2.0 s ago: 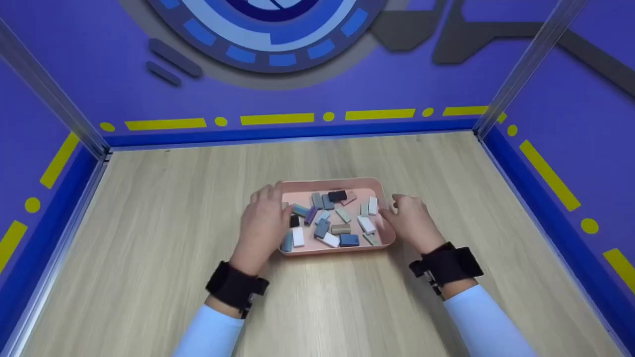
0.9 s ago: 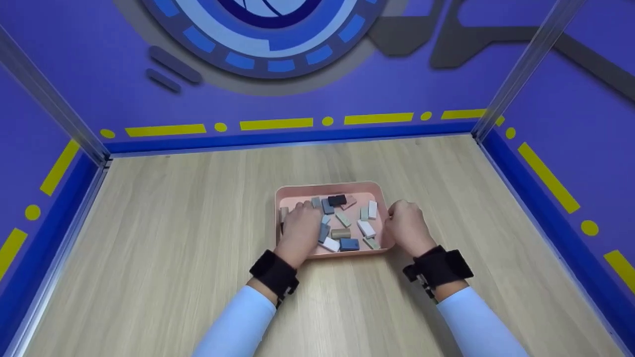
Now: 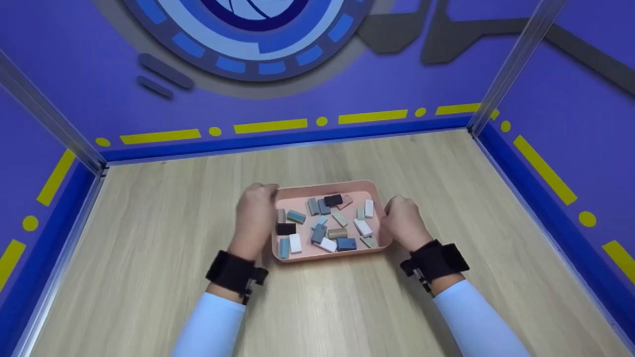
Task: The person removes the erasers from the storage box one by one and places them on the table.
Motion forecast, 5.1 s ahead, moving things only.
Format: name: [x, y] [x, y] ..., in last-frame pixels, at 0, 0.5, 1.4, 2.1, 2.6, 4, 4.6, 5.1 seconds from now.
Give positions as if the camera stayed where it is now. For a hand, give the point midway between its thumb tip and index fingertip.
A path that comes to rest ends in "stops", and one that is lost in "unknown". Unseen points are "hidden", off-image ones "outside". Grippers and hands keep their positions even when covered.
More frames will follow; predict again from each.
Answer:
gray-blue eraser: [319, 233] [319, 233] [319, 233] [319, 233] [324, 230] [261, 194] [234, 205] [234, 211]
left hand: [280, 197] [254, 208] [251, 208] [315, 213] [329, 230] [269, 195] [237, 207] [238, 215]

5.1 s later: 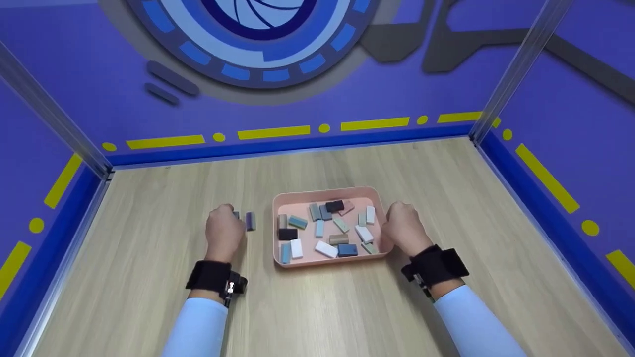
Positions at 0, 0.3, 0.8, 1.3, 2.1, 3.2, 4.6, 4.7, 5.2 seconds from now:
teal eraser: [298, 222] [298, 222] [298, 222] [298, 222] hidden [306, 213] [215, 217] stops
left hand: [240, 220] [242, 222] [243, 223] [283, 203] [311, 223] [307, 219] [221, 219] stops

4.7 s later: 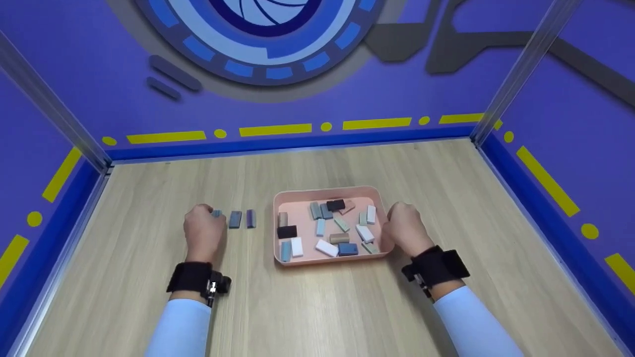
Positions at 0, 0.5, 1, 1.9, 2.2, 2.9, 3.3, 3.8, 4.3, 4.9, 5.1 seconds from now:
light blue eraser: [320, 227] [320, 227] [320, 227] [320, 227] [321, 226] [322, 223] [295, 195] [233, 186] [202, 205] [203, 215] [204, 215]
left hand: [222, 216] [225, 213] [270, 197] [327, 220] [330, 231] [321, 226] [299, 199] [238, 189] [207, 207] [207, 223] [208, 225]

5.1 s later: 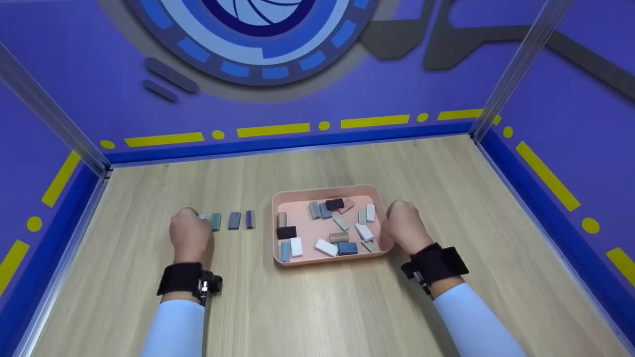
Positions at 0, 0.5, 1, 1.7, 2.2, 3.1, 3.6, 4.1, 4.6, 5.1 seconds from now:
white eraser: [326, 247] [326, 247] [326, 247] [329, 248] [325, 245] [260, 188] [192, 201] [185, 218] stops
left hand: [207, 227] [250, 198] [323, 223] [340, 235] [332, 234] [265, 193] [200, 203] [189, 220] [190, 222] [194, 213]

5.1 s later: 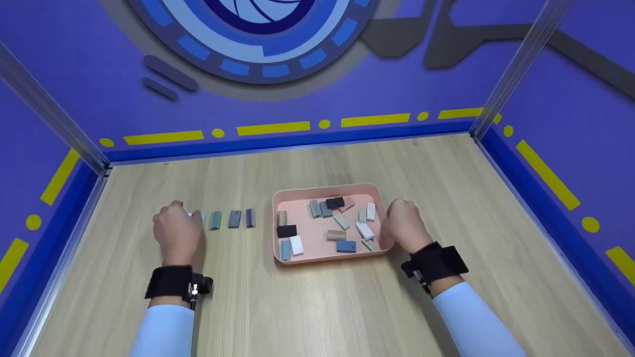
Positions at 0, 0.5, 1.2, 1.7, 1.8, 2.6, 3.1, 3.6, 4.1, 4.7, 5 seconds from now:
tan eraser: [336, 235] [336, 235] [336, 235] [341, 236] [341, 236] [314, 209] [251, 203] hidden hidden hidden hidden
left hand: [194, 212] [255, 189] [340, 225] [345, 240] [346, 241] [316, 217] [257, 205] [255, 238] [255, 245] [262, 228] [292, 207]

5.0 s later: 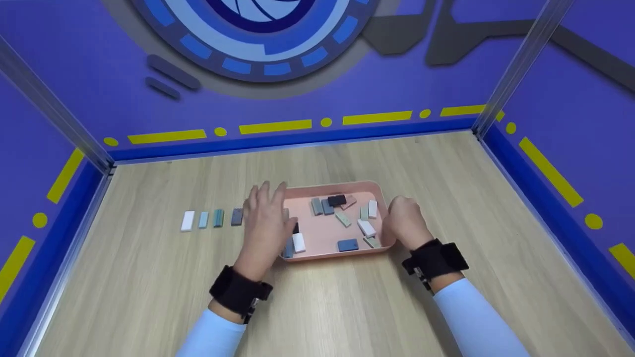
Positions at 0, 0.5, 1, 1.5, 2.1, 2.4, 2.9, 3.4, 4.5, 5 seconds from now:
dark blue eraser: [347, 245] [347, 245] [347, 245] [350, 242] [335, 233] [328, 229] [278, 203] [237, 215] [237, 233] hidden
left hand: [294, 205] [343, 215] [355, 240] [353, 244] [342, 237] [330, 231] [286, 202] [244, 217] [237, 240] [267, 216]

